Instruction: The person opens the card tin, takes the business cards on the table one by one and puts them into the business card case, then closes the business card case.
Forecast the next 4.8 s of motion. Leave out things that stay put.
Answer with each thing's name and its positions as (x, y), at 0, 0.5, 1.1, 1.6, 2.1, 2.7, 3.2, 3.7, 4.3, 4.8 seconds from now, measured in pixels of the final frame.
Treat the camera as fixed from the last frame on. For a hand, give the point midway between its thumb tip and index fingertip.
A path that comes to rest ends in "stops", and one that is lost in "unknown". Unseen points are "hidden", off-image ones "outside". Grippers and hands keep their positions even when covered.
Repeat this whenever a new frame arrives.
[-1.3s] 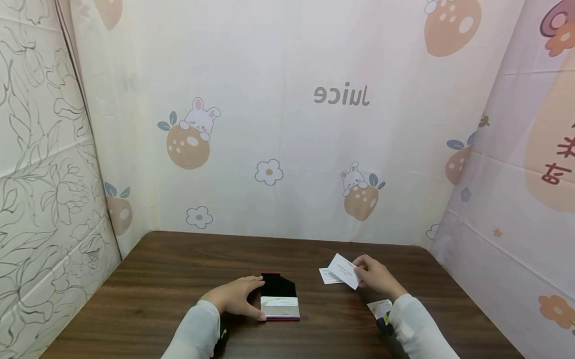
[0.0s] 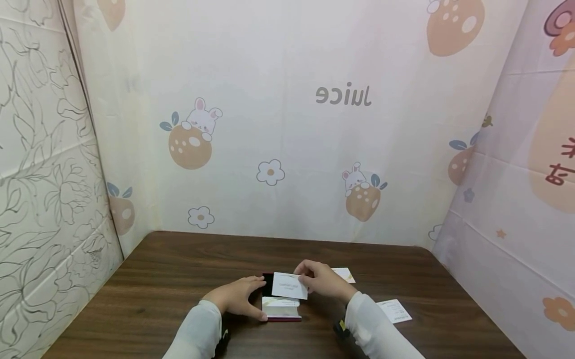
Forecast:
white business card: (289, 286) (281, 293) (281, 296) (281, 298) stops
right hand: (305, 279) (295, 285) (295, 289) (296, 293) (295, 298) (294, 302) (295, 302) (309, 285) (336, 270) (339, 271)

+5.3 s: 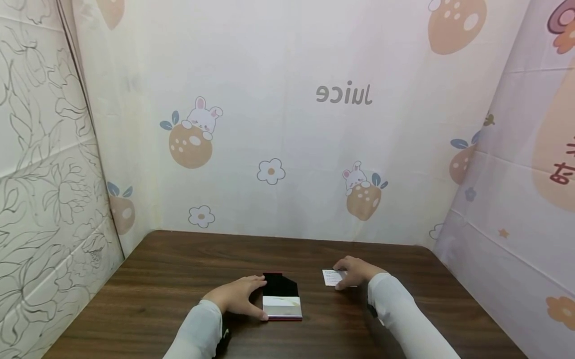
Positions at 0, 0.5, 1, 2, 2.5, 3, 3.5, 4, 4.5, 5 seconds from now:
white business card: (334, 278) (338, 280) (338, 280) (339, 278) (335, 275) (313, 277) (290, 286) (282, 292) (280, 293) (281, 298)
right hand: (345, 282) (348, 282) (349, 282) (349, 273) (345, 269) (322, 270) (298, 279) (290, 284) (288, 287) (289, 297)

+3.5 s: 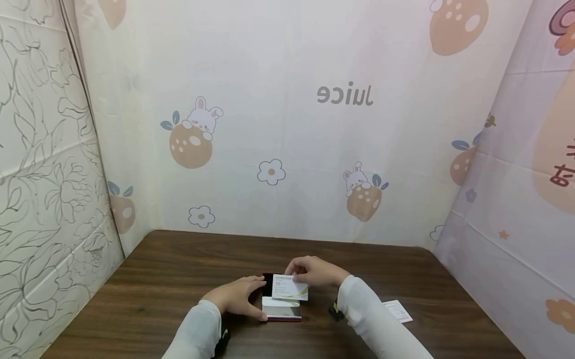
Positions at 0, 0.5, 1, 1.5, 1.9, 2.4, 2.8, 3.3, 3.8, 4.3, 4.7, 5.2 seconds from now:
white business card: (290, 287) (282, 293) (280, 294) (280, 299) stops
right hand: (298, 280) (289, 285) (288, 288) (289, 298) (289, 300) (290, 300) (295, 290) (341, 282) (379, 292) (393, 310) stops

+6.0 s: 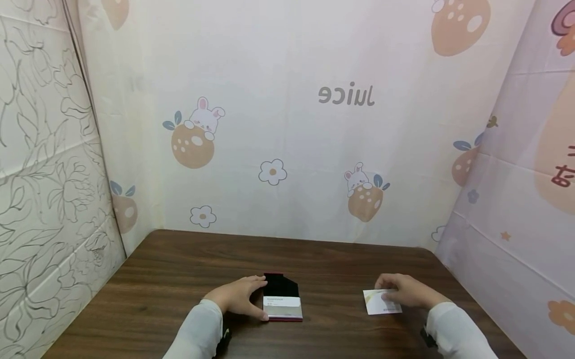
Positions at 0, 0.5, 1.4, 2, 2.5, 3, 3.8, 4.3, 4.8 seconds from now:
white business card: (382, 302) (369, 297) (310, 280) (286, 290) (282, 294) (282, 297) stops
right hand: (389, 297) (380, 290) (325, 274) (299, 281) (295, 287) (295, 293) (295, 302) (297, 300) (307, 307)

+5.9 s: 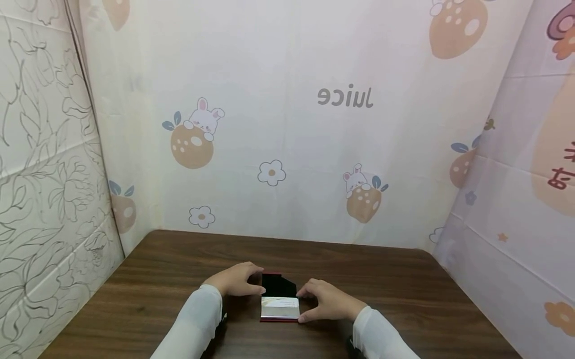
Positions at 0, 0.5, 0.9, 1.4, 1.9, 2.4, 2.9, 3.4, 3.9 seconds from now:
red business card case: (279, 301) (280, 301) (279, 300) (277, 298) (280, 306) (281, 310) (282, 308) (281, 308) (283, 313)
left hand: (272, 282) (279, 281) (280, 281) (280, 272) (285, 291) (285, 305) (285, 313) (284, 318) (288, 322)

